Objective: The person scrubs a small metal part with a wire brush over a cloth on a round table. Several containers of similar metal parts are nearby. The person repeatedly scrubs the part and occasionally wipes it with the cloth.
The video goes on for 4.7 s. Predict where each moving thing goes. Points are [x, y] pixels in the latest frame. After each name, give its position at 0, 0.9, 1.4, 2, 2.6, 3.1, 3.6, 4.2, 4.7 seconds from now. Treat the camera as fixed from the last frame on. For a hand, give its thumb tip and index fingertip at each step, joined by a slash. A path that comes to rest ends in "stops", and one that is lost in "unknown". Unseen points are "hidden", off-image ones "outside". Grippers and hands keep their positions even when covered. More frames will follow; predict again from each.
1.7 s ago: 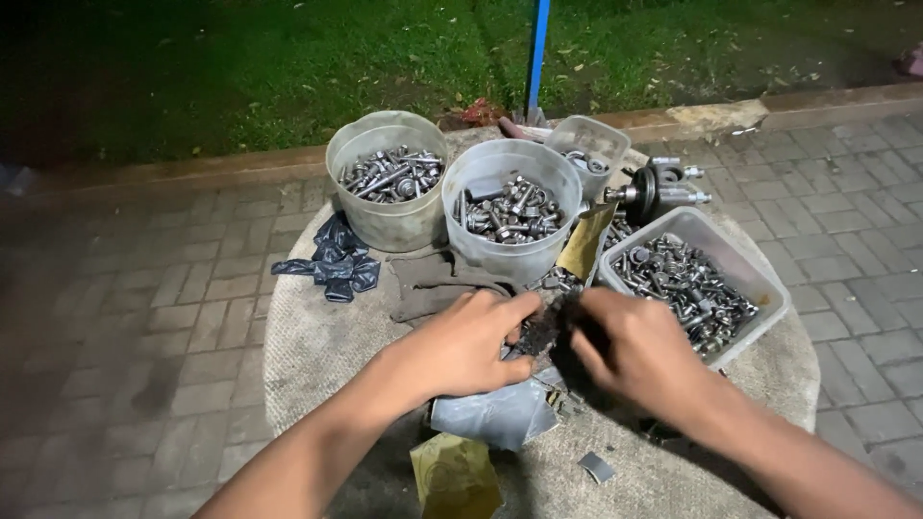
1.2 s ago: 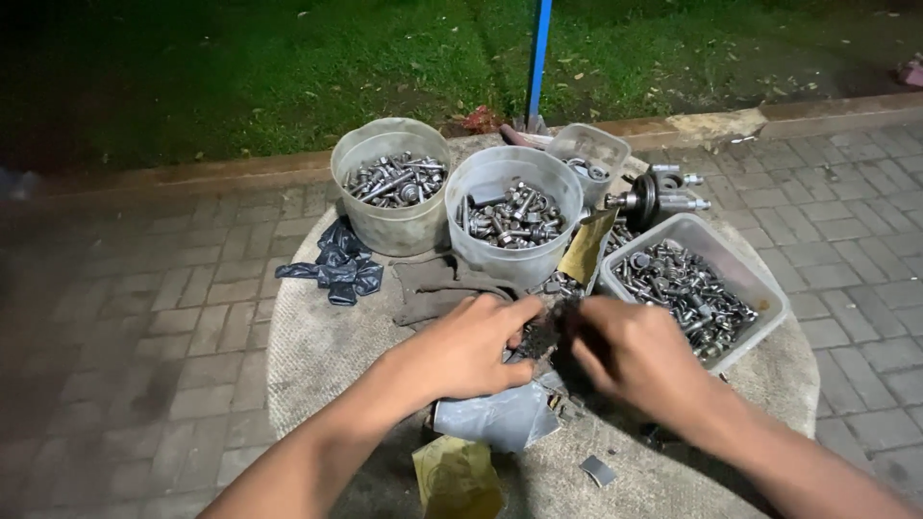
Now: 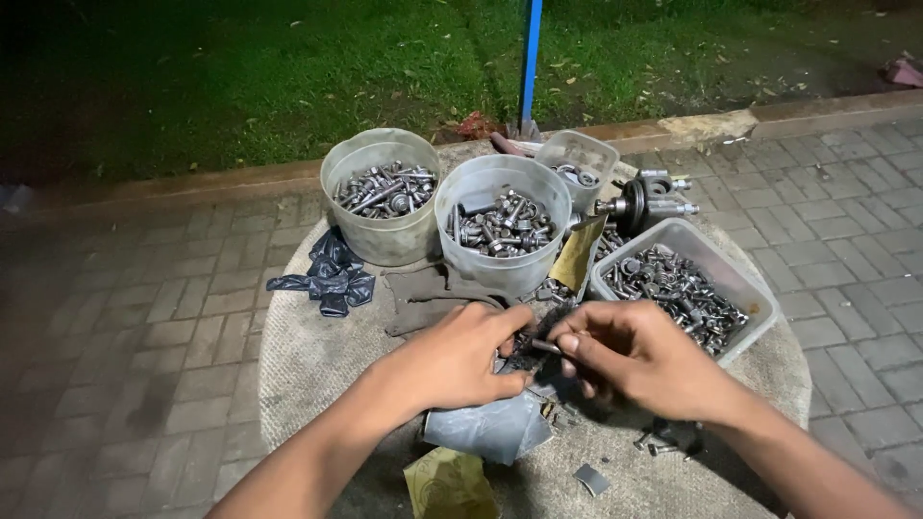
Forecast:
wire brush: [528, 343] [528, 346] [529, 344] [532, 341] [528, 342] [507, 331] stops
gray-brown cloth: [428, 300] [428, 300] [428, 300] [428, 300] [428, 300] [482, 310] [533, 355] [545, 362] [548, 381]
left hand: [524, 383]/[525, 342] [532, 382]/[533, 330] [531, 383]/[537, 311] [528, 382]/[543, 330] [535, 376]/[542, 324] [478, 304]/[474, 301] [515, 328]/[560, 316] [543, 341]/[554, 326] [558, 346]/[561, 332]
right hand: [564, 347]/[549, 359] [557, 359]/[561, 354] [553, 373]/[566, 386] [573, 359]/[566, 372] [594, 338]/[582, 336] [564, 345]/[552, 318] [570, 332]/[568, 331] [566, 345]/[565, 341] [567, 358]/[572, 341]

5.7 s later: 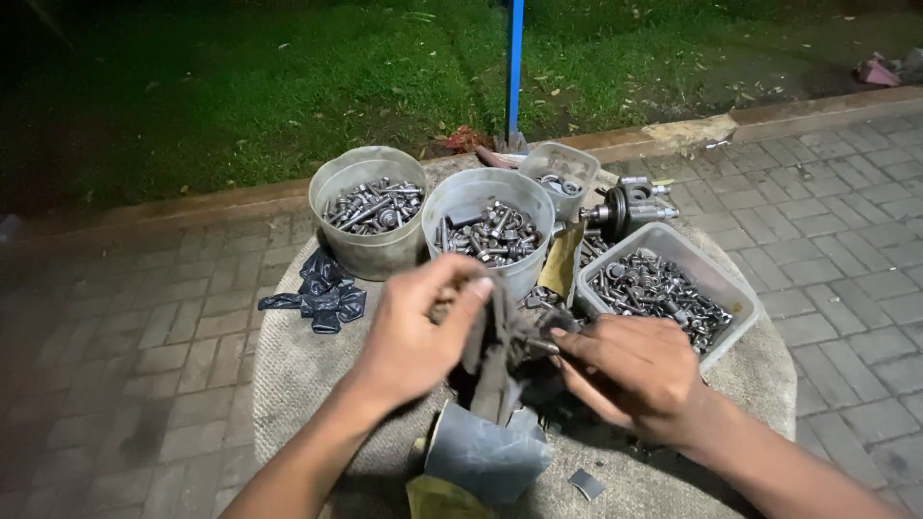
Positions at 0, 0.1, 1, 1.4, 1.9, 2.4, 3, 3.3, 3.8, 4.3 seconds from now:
small metal bolt: [544, 345] [546, 345] [547, 349] [567, 346] [590, 343] [559, 334] [553, 327] [553, 326] [551, 326] [540, 322]
wire brush: [494, 338] [494, 338] [494, 338] [494, 338] [494, 338] [508, 325] [505, 327] [501, 330] [505, 331] [512, 330]
gray-brown cloth: [493, 350] [492, 347] [522, 368] [520, 356] [452, 288] [472, 329] [474, 328] hidden hidden hidden
left hand: [487, 292]/[496, 291] [482, 289]/[488, 286] [520, 350]/[536, 327] [508, 338]/[524, 325] [426, 267]/[439, 251] [488, 347]/[478, 318] [480, 362]/[469, 315] [474, 362]/[472, 306] [490, 374]/[481, 316] [498, 381]/[491, 316]
right hand: [557, 359]/[555, 340] [553, 357]/[557, 341] [545, 362]/[545, 350] [549, 368]/[558, 362] [581, 353]/[588, 358] [560, 341]/[567, 335] [560, 339]/[552, 327] [556, 338]/[550, 328] [557, 339]/[557, 334] [549, 335]/[553, 336]

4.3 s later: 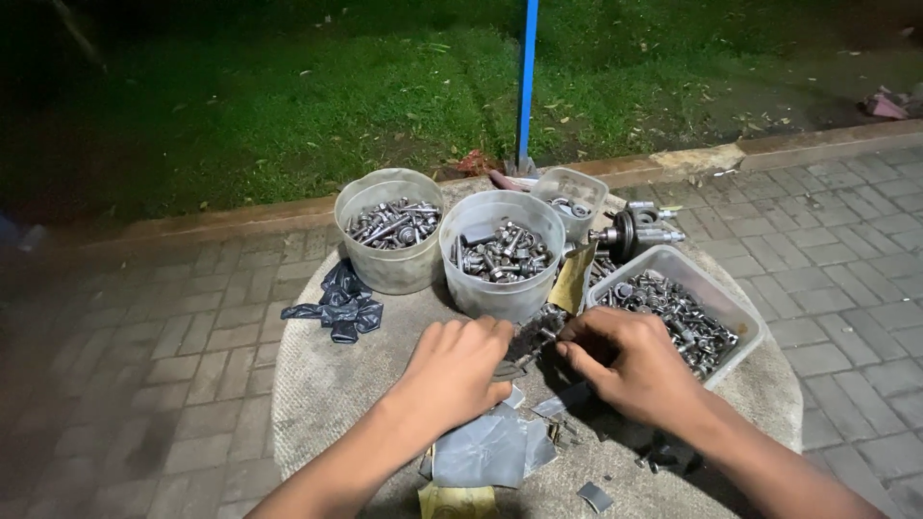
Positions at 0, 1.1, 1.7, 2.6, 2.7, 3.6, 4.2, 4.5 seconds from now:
right hand: [559, 348]/[564, 349] [559, 346]/[565, 350] [549, 351]/[548, 346] [546, 359]/[539, 347] [546, 358]/[540, 347] [546, 356]/[539, 345] [555, 348]/[548, 334] [552, 351]/[547, 347]

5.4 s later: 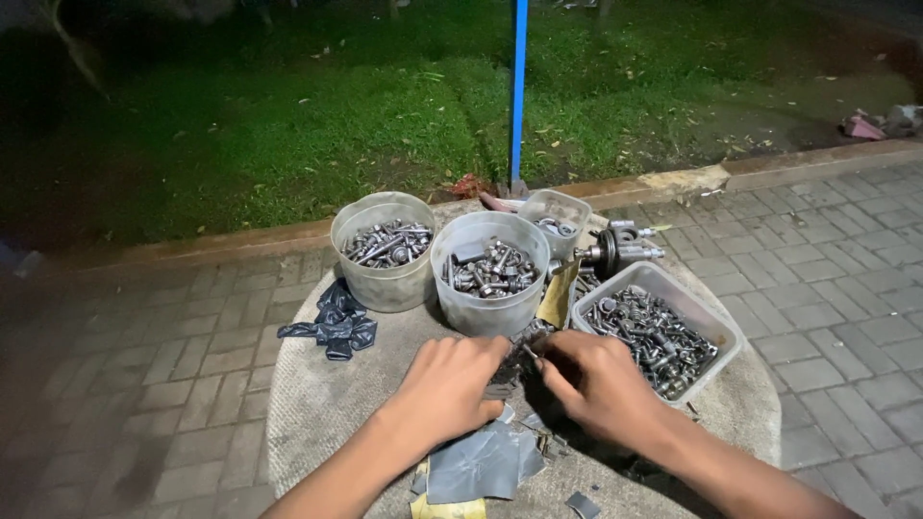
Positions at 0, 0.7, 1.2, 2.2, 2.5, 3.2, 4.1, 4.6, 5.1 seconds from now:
right hand: [541, 362]/[535, 359] [541, 364]/[546, 369] [544, 366]/[555, 374] [536, 367]/[541, 373] [538, 366]/[546, 374] [545, 360]/[548, 363] [542, 365]/[546, 369] [538, 366]/[543, 369] [549, 363]/[551, 368]

